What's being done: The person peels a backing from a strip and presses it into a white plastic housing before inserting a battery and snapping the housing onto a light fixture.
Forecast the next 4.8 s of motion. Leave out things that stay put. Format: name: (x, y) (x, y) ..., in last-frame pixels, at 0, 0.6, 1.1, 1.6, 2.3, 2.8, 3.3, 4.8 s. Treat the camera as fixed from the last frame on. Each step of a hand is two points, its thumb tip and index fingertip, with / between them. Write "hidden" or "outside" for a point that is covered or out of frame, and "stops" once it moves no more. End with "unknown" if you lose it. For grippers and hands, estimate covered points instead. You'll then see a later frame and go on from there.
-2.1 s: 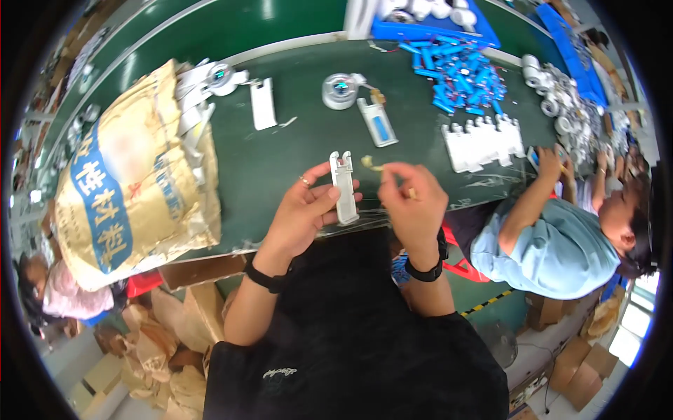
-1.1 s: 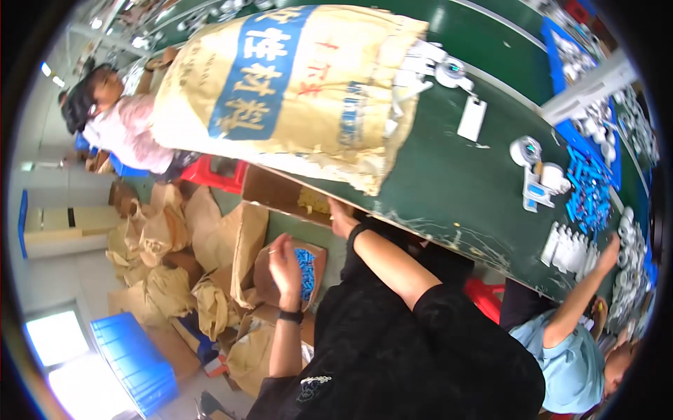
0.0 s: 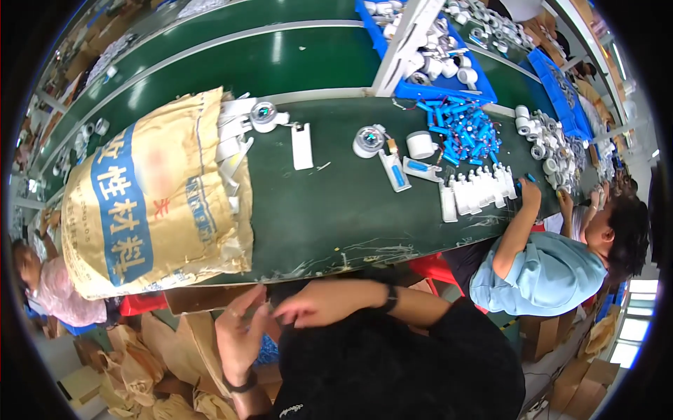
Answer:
left hand: (262, 306)/(254, 287) (293, 126)/(286, 137) (290, 137)/(289, 120) (297, 128)/(298, 120) (298, 135)/(300, 123) stops
right hand: (296, 317)/(279, 310) (382, 154)/(393, 146) (390, 146)/(393, 140) (394, 148)/(396, 140) (389, 149)/(393, 143) stops

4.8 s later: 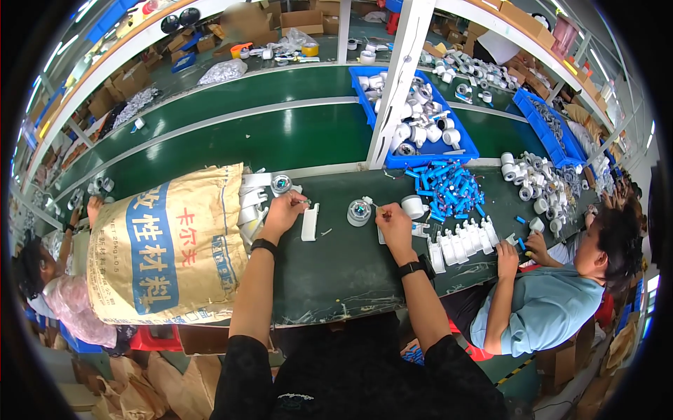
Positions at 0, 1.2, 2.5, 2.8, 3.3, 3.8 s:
white light fixture with attached housing: hidden (260, 148) (196, 152) stops
white light fixture with battery housing: (359, 213) (307, 144) (232, 146) stops
white light fixture with battery housing: (413, 207) (413, 207) (280, 180) (284, 178) (277, 179) (277, 180)
white light fixture with battery housing: hidden hidden (416, 237) (416, 237) (410, 233) (350, 225)
right hand: (379, 213)/(384, 211) (299, 154)/(315, 137) (301, 216)/(307, 194) (305, 221)/(310, 200) (405, 247)/(412, 219) (375, 214)/(372, 197)

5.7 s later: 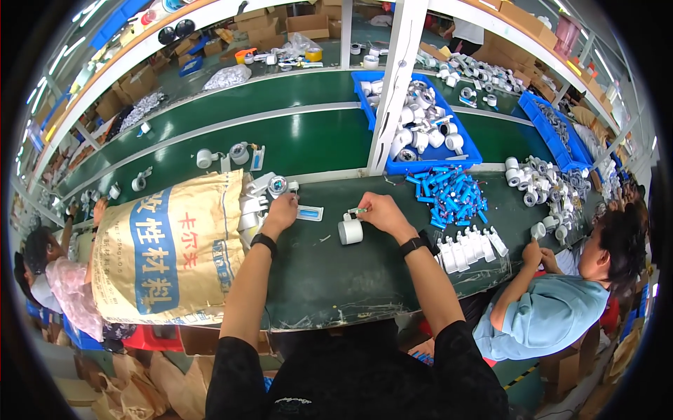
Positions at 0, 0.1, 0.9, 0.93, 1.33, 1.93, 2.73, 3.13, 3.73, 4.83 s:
white light fixture with battery housing: (278, 186) (277, 186) (276, 186) (276, 186) (281, 187) (285, 147) (230, 142) stops
white light fixture with battery housing: (350, 231) (351, 230) (351, 231) (351, 231) (346, 235) (298, 184) (254, 162) stops
white plastic housing: hidden hidden hidden hidden hidden hidden hidden hidden (287, 294) (335, 274)
white plastic housing: hidden hidden hidden hidden hidden hidden hidden (289, 226) (293, 247) (287, 247)
left hand: (295, 200)/(296, 198) (295, 199)/(296, 198) (294, 199)/(296, 199) (294, 200)/(296, 199) (311, 220)/(297, 192) (306, 174)/(297, 157) (233, 221)/(234, 207) (290, 236)/(276, 226) (257, 279)/(276, 263) (340, 293)/(325, 258)
right hand: (359, 215)/(364, 208) (359, 215)/(363, 207) (359, 216)/(363, 208) (359, 216)/(363, 208) (359, 242)/(358, 202) (316, 177)/(316, 169) (271, 206)/(257, 198) (289, 235)/(297, 226) (289, 243)/(296, 228) (343, 279)/(338, 280)

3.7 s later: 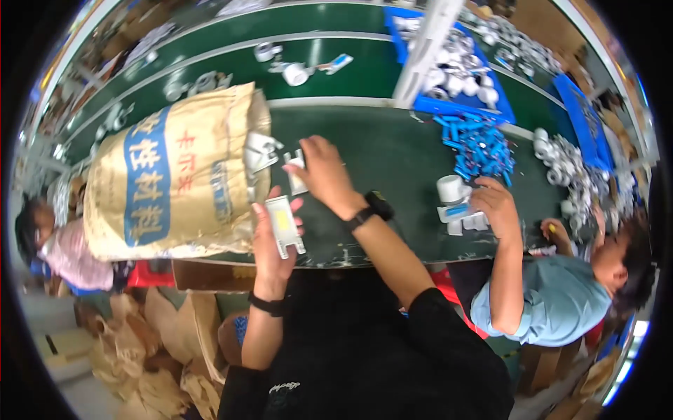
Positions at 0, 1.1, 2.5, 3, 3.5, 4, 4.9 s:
white plastic housing: (284, 226) (342, 207) (340, 220) (440, 228) (442, 231) (435, 219) (438, 213)
yellow backing strip: (282, 220) hidden (342, 220) (464, 252) (455, 210) (448, 206) (456, 210)
left hand: (251, 207)/(275, 190) (345, 230)/(333, 187) (334, 227)/(334, 200) (433, 228)/(426, 211) (435, 253)/(449, 199) (428, 244)/(439, 184) (426, 237)/(433, 180)
right hand: (292, 168)/(302, 152) (351, 215)/(344, 215) (360, 226)/(361, 218) (465, 262)/(470, 258) (458, 220)/(458, 215) (451, 217)/(450, 213) (460, 218)/(462, 215)

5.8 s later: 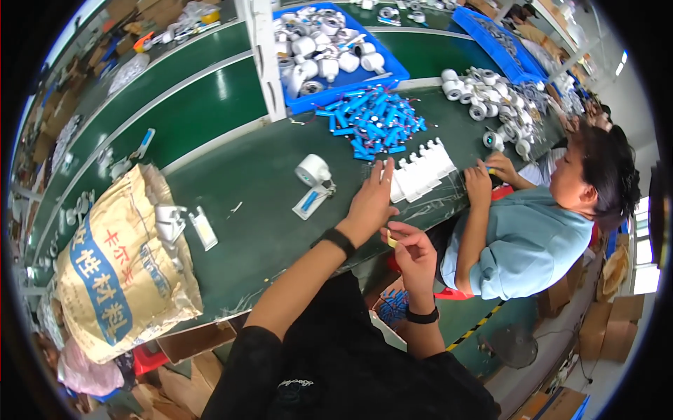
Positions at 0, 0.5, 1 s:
white plastic housing: (394, 189) (380, 187) (380, 187)
white plastic housing: (203, 229) (203, 229) (232, 236)
yellow backing strip: (392, 241) (284, 271) hidden
left hand: (393, 209)/(389, 161) (208, 240)/(192, 232) (242, 242)/(243, 241)
right hand: (395, 242)/(397, 240) (279, 262)/(275, 258) (253, 254)/(255, 257)

